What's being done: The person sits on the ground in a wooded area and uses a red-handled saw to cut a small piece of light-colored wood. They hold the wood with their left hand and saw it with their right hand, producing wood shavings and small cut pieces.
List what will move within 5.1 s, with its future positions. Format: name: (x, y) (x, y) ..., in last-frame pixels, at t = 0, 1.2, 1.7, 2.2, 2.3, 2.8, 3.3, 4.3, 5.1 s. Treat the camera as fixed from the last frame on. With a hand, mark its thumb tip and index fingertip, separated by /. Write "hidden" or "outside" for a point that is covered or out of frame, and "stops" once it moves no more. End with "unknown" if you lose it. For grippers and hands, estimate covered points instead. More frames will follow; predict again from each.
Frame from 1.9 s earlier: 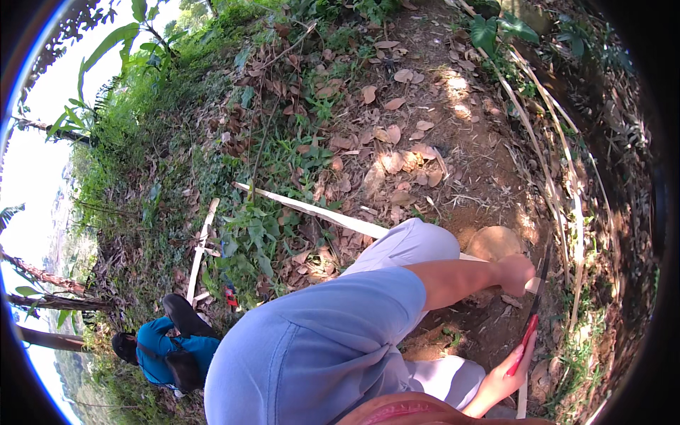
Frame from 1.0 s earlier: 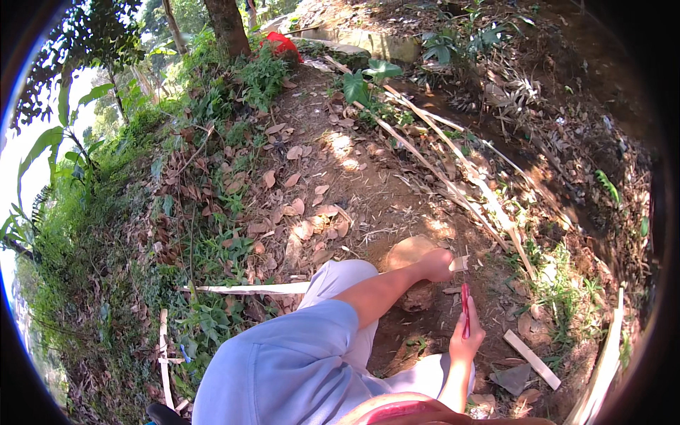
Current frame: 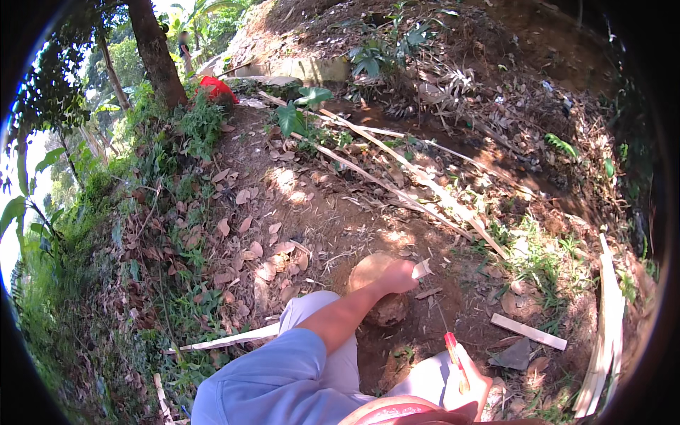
red-handled saw: (446, 329) (420, 269) (402, 243) (430, 323) (429, 336) (423, 328) (406, 257) (426, 341) (423, 259)
long pale wood strip: (268, 331) (265, 331) (258, 335) (412, 267) (413, 268) (411, 266) (415, 264) (372, 292) (348, 301)
right hand: (440, 349)/(442, 331) (425, 285)/(429, 267) (418, 276)/(423, 258) (439, 382)/(445, 362) (436, 387)/(444, 364) (431, 376)/(440, 349) (413, 286)/(419, 266) (434, 397)/(446, 371) (424, 272)/(427, 254)

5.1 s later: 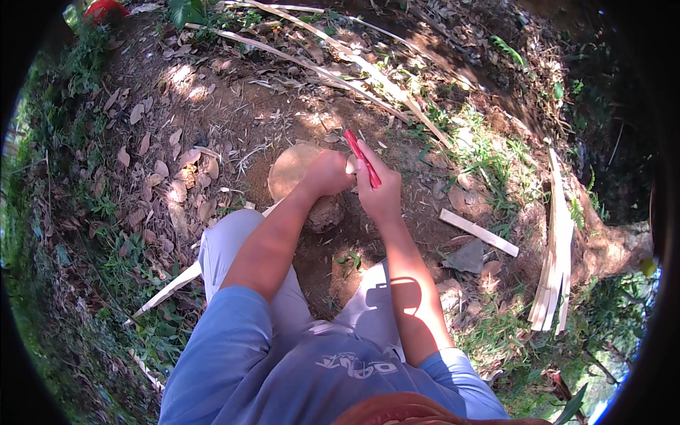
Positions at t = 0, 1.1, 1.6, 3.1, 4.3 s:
red-handled saw: (353, 146) (360, 155) (405, 241) (351, 167) (351, 167)
long pale wood strip: (270, 210) (272, 211) (274, 208) (295, 196) (184, 291)
left hand: (349, 175)/(343, 168) (350, 176)/(343, 169) (349, 173)/(345, 166) (338, 167)/(342, 162) (343, 170)/(337, 163)
right hand: (360, 167)/(363, 144) (367, 183)/(369, 158) (414, 280)/(419, 254) outside/(490, 389) (393, 273)/(417, 227)

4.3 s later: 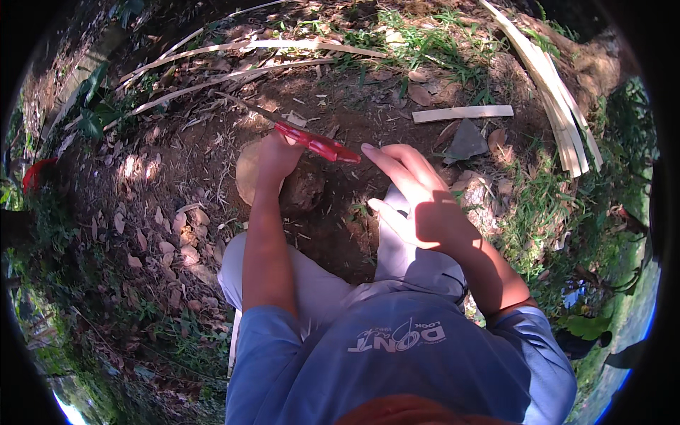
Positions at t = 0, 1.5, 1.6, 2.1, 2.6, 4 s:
red-handled saw: (297, 135) (297, 127) (302, 126) (424, 191) (311, 129) (319, 135)
long pale wood strip: (236, 329) (261, 222) (260, 222) (264, 220) (261, 223) (232, 319)
right hand: (377, 207)/(367, 150) (303, 149)/(291, 119) (310, 148)/(297, 119) (446, 222)/(432, 191) (328, 152)/(312, 126) (341, 156)/(327, 131)

